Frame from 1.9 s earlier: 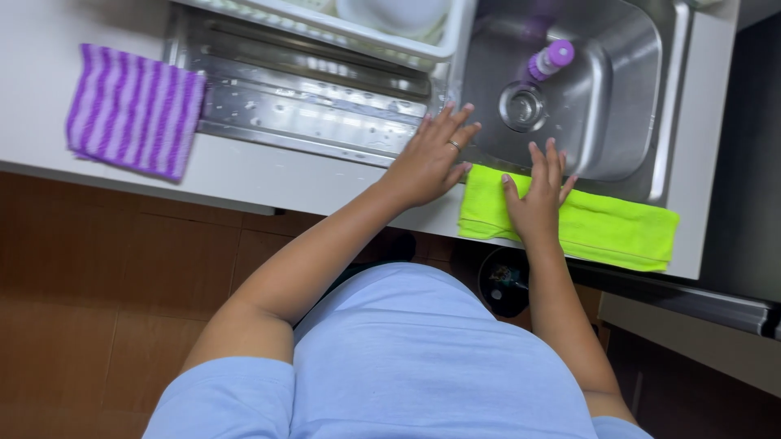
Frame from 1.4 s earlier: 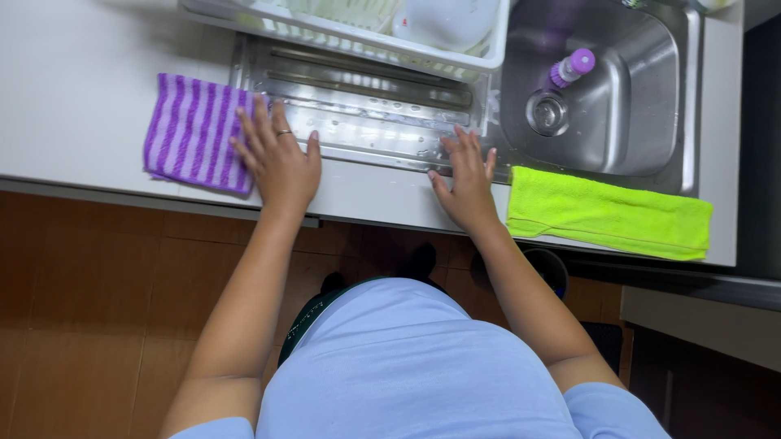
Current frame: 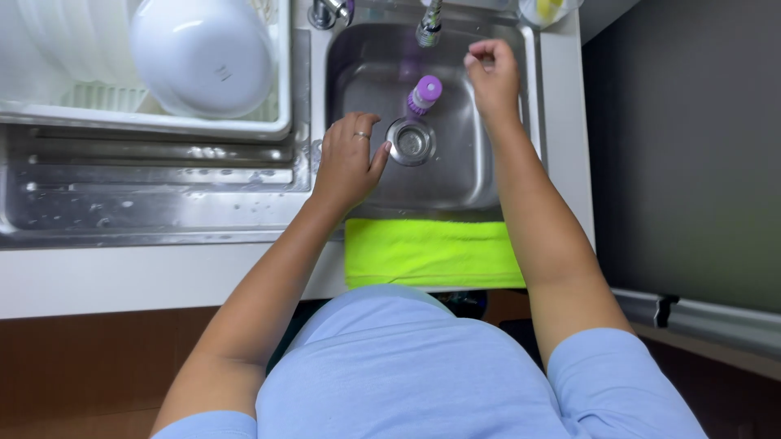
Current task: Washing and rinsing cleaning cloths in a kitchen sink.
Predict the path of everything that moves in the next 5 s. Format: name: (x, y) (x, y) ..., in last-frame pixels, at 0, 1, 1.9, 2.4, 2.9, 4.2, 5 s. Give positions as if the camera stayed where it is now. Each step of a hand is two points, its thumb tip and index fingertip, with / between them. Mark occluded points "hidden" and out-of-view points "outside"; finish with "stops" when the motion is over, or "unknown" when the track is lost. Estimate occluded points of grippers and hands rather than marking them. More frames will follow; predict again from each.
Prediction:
white dishcloth with dark trim: hidden hidden (407, 148) (402, 167) (392, 179) (392, 165) (392, 167)
left hand: (385, 146)/(374, 119) (394, 107)/(383, 81) (410, 169)/(386, 129) (408, 176)/(379, 135) (406, 199)/(379, 140) (405, 186)/(383, 128) (396, 174)/(378, 133)

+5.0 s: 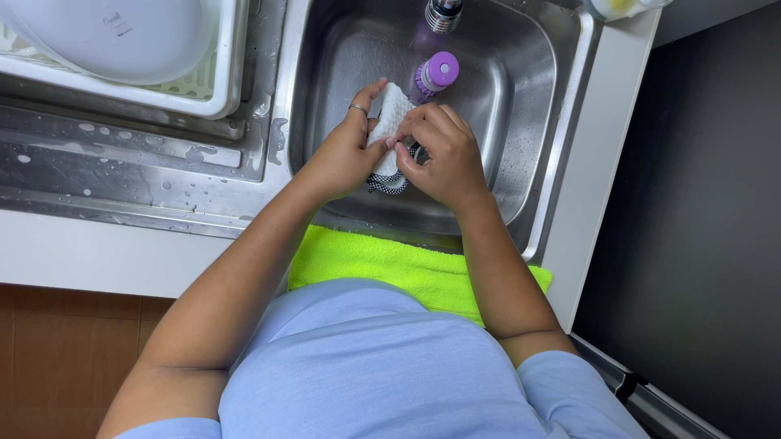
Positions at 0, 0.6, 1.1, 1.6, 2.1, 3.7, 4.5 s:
white dishcloth with dark trim: (389, 134) (394, 131) (371, 129) (377, 113) (389, 106) (396, 79) (399, 101)
left hand: (393, 143)/(383, 80) (383, 142)/(370, 81) (370, 143)/(368, 109) (382, 131)/(380, 95) (383, 110)/(381, 79) unknown
right hand: (398, 150)/(405, 138) (436, 127)/(433, 119) (424, 125)/(426, 120) (385, 125)/(393, 114) (419, 101)/(416, 102) (411, 73)/(407, 60) (413, 54)/(417, 32)

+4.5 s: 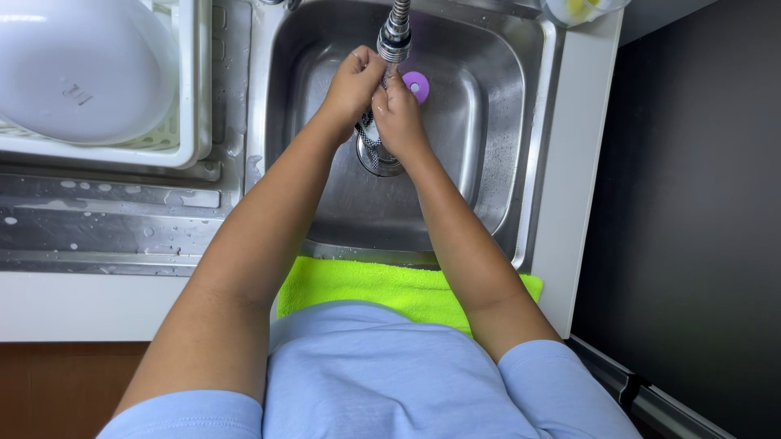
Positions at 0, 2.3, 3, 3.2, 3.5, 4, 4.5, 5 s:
white dishcloth with dark trim: (372, 128) (351, 120) (383, 144) (389, 149) (384, 146) (374, 155) (378, 141) (369, 160)
dish soap bottle with red cap: hidden outside (418, 164) (426, 150) (430, 170) (424, 183) (421, 183) (415, 186)
left hand: (383, 55)/(386, 65) (364, 127)/(347, 122) (384, 107)/(380, 109) (388, 109)/(385, 111) (378, 105)/(376, 112) (377, 108)/(382, 118) (383, 123)/(379, 112) (389, 129)/(376, 121)

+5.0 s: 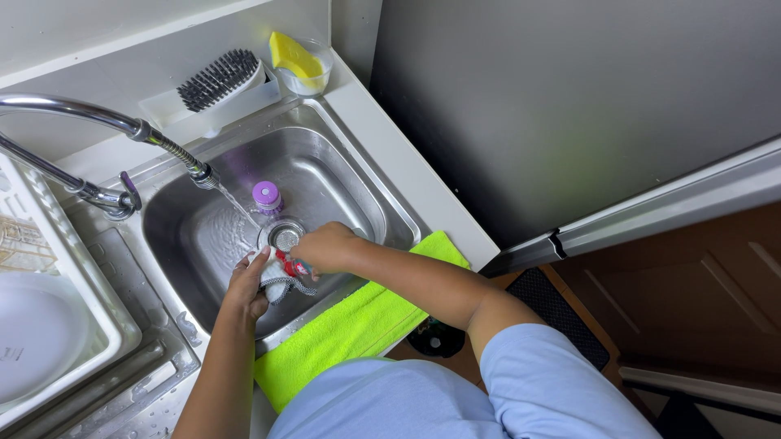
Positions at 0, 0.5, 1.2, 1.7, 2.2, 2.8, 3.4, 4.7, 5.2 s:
white dishcloth with dark trim: (276, 278) (248, 284) (269, 257) (266, 257) (267, 257) (274, 250) (270, 253) (285, 263) (277, 278)
dish soap bottle with red cap: (303, 266) (278, 219) (107, 104) (108, 95) (111, 102) stops
clear plastic tub with yellow sponge: (300, 63) (300, 63) (300, 63) (300, 63) (300, 63) (300, 63) (299, 55) (296, 167) (308, 60)
left hand: (266, 248)/(260, 251) (218, 255)/(234, 259) (263, 247)/(248, 240) (261, 246)/(247, 239) (255, 241)/(245, 239) (246, 242)/(244, 237) (267, 240)/(249, 238) (248, 232)/(257, 240) (242, 245)/(248, 256)
right hand: (317, 271)/(304, 259) (274, 223)/(276, 164) (115, 103)/(110, 34) (111, 109)/(83, 54) (133, 110)/(105, 34) (304, 100)/(316, 61) (306, 89)/(307, 64) (326, 192)/(317, 181) (324, 87)/(320, 78)

